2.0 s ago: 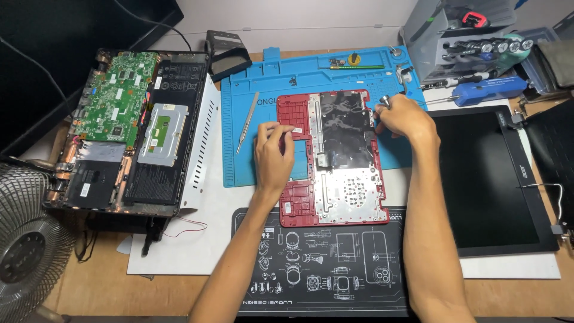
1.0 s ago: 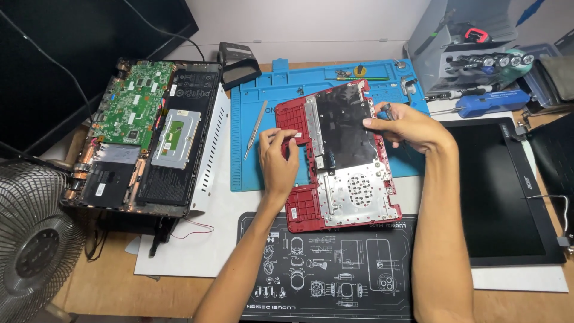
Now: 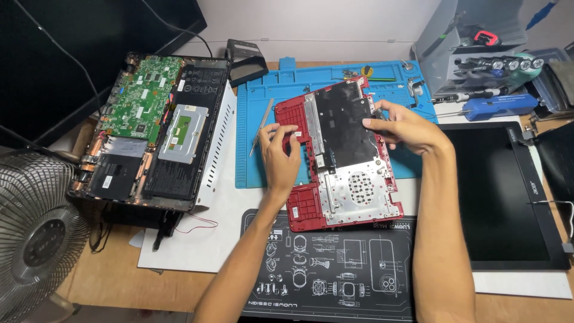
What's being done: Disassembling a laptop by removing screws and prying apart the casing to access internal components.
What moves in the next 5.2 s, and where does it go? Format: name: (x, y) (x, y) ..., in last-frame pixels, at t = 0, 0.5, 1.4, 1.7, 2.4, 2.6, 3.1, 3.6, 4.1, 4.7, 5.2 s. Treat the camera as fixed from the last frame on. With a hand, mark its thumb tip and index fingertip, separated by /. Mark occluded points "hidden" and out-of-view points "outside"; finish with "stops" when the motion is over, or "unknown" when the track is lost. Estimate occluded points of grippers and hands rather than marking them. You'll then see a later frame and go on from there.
red laptop top case with metal keyboard plate: (338, 155) (342, 141) (216, 147) (172, 134) (164, 129) (164, 130) (158, 133) (154, 129) stops
black and silver precision screwdriver: (380, 113) (349, 114) (267, 116) (209, 102) (228, 106) (233, 107) (244, 109) (331, 156) (327, 164) (262, 131) (263, 136)
left hand: (293, 137)/(296, 131) (287, 138)/(278, 120) (138, 168)/(131, 168) (93, 150)/(87, 155) (95, 151)/(98, 150) (93, 147)/(98, 143) (111, 127)/(96, 124) (322, 172)/(320, 168) (319, 164)/(326, 153) (263, 139)/(259, 142) (265, 145)/(258, 147)
right hand: (364, 125)/(367, 118) (384, 103)/(381, 106) (260, 110)/(276, 127) (211, 97)/(231, 113) (192, 93)/(229, 101) (194, 94)/(228, 100) (248, 113)/(256, 113) (333, 160)/(336, 152) (330, 167)/(329, 156) (332, 168)/(333, 155) (329, 172)/(329, 164)

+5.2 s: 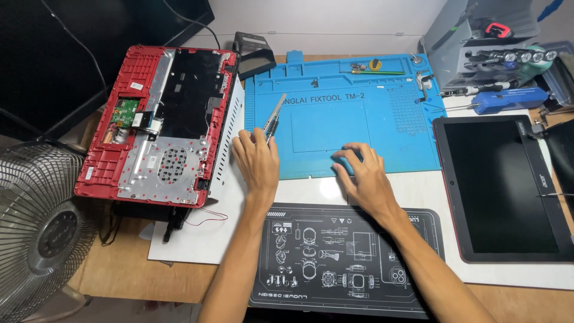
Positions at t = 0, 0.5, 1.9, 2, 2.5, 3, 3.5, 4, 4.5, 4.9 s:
black and silver precision screwdriver: (271, 128) (271, 127) (259, 125) (258, 125) (255, 126) (255, 133) stops
thin flat metal pry tool: (274, 115) (271, 115) (257, 115) (255, 116) stops
left hand: (271, 139)/(264, 140) (267, 140)/(263, 130) (257, 140)/(251, 139) (257, 140)/(249, 139) (253, 144)/(245, 135) (259, 139)/(252, 130) (331, 154)/(330, 152) (397, 164)/(393, 159) (446, 135)/(443, 123) (446, 134)/(444, 121)
right hand: (336, 165)/(335, 157) (335, 167)/(334, 160) (334, 169)/(333, 163) (334, 169)/(333, 163) (334, 170)/(333, 163) (333, 170)/(333, 163) (336, 171)/(333, 162) (437, 228)/(448, 212) (520, 278)/(551, 277) (524, 256)/(526, 244)

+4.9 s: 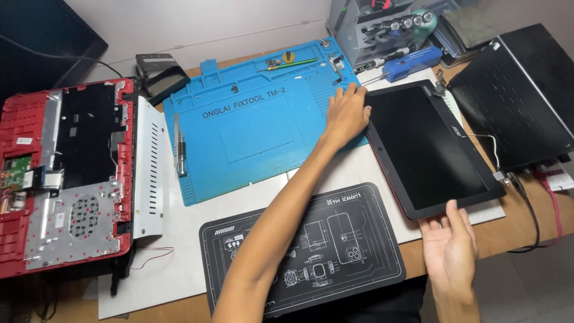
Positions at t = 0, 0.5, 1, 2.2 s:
Acer laptop display assembly: (429, 148) (420, 170) (366, 200) (291, 178)
left hand: (368, 107)/(364, 96) (359, 99)/(358, 101) (268, 95)/(300, 112) (235, 156)/(219, 147)
right hand: (449, 203)/(452, 190) (461, 227)/(465, 225) (445, 212)/(439, 191) (297, 118)/(299, 102)

